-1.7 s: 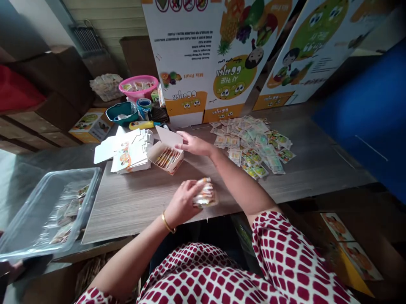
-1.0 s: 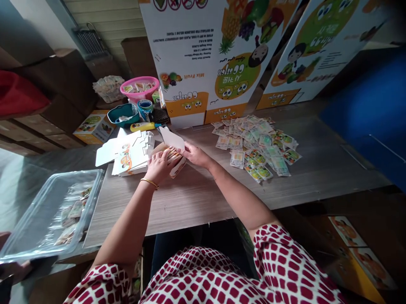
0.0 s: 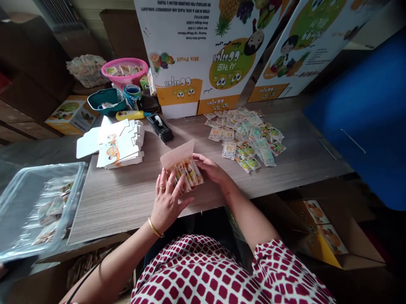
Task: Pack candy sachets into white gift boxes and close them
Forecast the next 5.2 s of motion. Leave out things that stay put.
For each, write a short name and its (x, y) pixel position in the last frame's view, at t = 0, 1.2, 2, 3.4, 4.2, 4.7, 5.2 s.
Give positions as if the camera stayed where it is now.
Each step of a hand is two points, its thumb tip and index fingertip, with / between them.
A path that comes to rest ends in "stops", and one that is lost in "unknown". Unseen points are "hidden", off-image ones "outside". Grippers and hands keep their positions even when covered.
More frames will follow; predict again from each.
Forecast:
white gift box with orange print: (184, 171) (182, 177) (180, 176) (185, 177) (156, 159) stops
left hand: (189, 195)/(184, 173) (182, 200)/(188, 190) (178, 190)/(177, 171) (183, 195)/(189, 179) (166, 170)/(167, 156) (165, 167)/(166, 156) (163, 168)/(154, 151)
right hand: (195, 161)/(187, 155) (184, 183)/(174, 168) (187, 190)/(177, 173) (195, 194)/(186, 190) (167, 121)/(166, 130) (168, 129)/(168, 133) (175, 143)/(175, 147)

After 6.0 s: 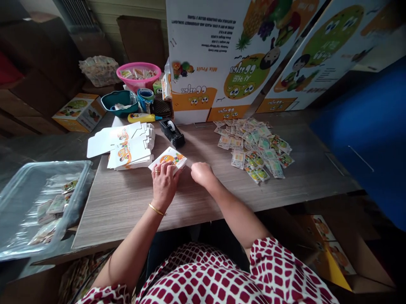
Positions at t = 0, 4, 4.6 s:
left hand: (180, 171)/(178, 167) (238, 217)/(236, 193) (121, 176)/(111, 165)
right hand: (187, 165)/(188, 167) (277, 227)/(284, 241) (146, 152)/(154, 153)

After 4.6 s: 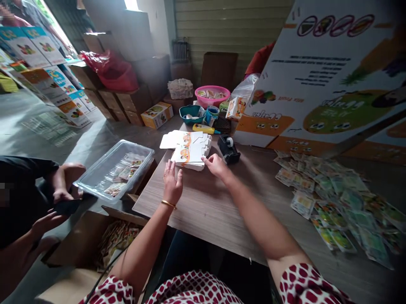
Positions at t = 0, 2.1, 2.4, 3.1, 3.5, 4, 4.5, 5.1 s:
white gift box with orange print: (188, 147) (212, 184) (220, 188) (239, 191) (244, 195) (230, 181) (211, 177) (215, 181)
left hand: (182, 171)/(176, 160) (195, 176)/(195, 169) (192, 176)/(197, 172) (231, 214)/(209, 163) (231, 226)/(220, 175) (222, 196)/(202, 161) (202, 177)/(174, 157) unknown
right hand: (203, 159)/(208, 162) (225, 204)/(212, 192) (221, 219)/(210, 200) (239, 211)/(224, 197) (235, 213)/(226, 198) (238, 202)/(231, 197) (248, 198)/(233, 179) (231, 182)/(230, 175)

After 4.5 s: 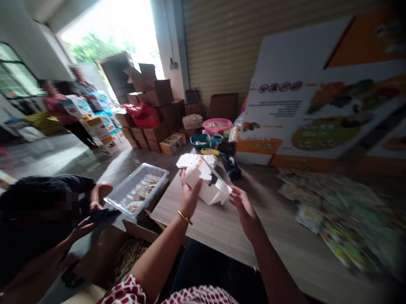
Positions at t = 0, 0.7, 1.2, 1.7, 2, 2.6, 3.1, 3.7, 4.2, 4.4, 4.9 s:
white gift box with orange print: (208, 180) (215, 189) (221, 197) (225, 205) (221, 204) (221, 200) (258, 235) (274, 201) (277, 183) (271, 174) (262, 167)
right hand: (235, 194)/(229, 187) (229, 191)/(231, 188) (227, 200)/(234, 183) (229, 198)/(234, 182) (231, 197)/(233, 183) (240, 199)/(234, 184) (288, 216)/(284, 213) (278, 175)/(283, 171) (300, 200)/(303, 201) (319, 183)/(321, 188) (329, 188)/(332, 184)

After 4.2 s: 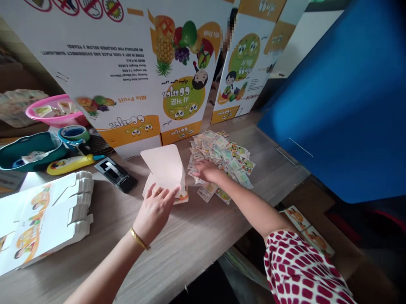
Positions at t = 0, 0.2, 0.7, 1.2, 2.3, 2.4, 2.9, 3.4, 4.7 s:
white gift box with orange print: (166, 177) (160, 165) (150, 158) (146, 158) stops
stack of candy sachets: hidden hidden hidden hidden (172, 224) (168, 222) (166, 229) (164, 230) (176, 227)
left hand: (172, 198)/(180, 188) (168, 184)/(175, 175) (157, 177)/(164, 167) (179, 194)/(181, 187) (173, 223)/(177, 217) (171, 222)/(174, 215) (170, 217)/(175, 219) (172, 223)/(173, 217) (175, 240)/(178, 231)
right hand: (193, 170)/(195, 168) (198, 147)/(200, 149) (204, 148)/(205, 143) (195, 162)/(191, 162) (190, 192)/(189, 184) (197, 179)/(196, 173) (176, 239)/(171, 239) (205, 179)/(206, 178) (180, 214)/(176, 216)

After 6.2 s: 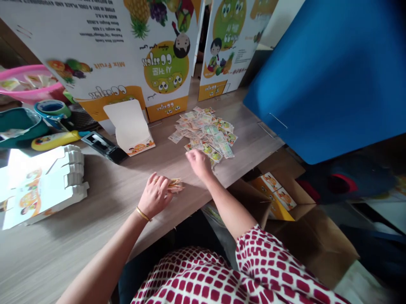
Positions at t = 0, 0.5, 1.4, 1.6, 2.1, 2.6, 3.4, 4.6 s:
left hand: (169, 191)/(172, 187) (168, 189)/(170, 182) (171, 191)/(174, 184) (172, 191)/(176, 183) (173, 190)/(174, 181) (175, 196)/(179, 187) stops
right hand: (185, 158)/(187, 159) (184, 170)/(181, 168) (194, 158)/(191, 158) (183, 168)/(178, 167) (173, 167)/(173, 168) (212, 153)/(209, 156) (178, 176)/(177, 179) (223, 152)/(225, 150)

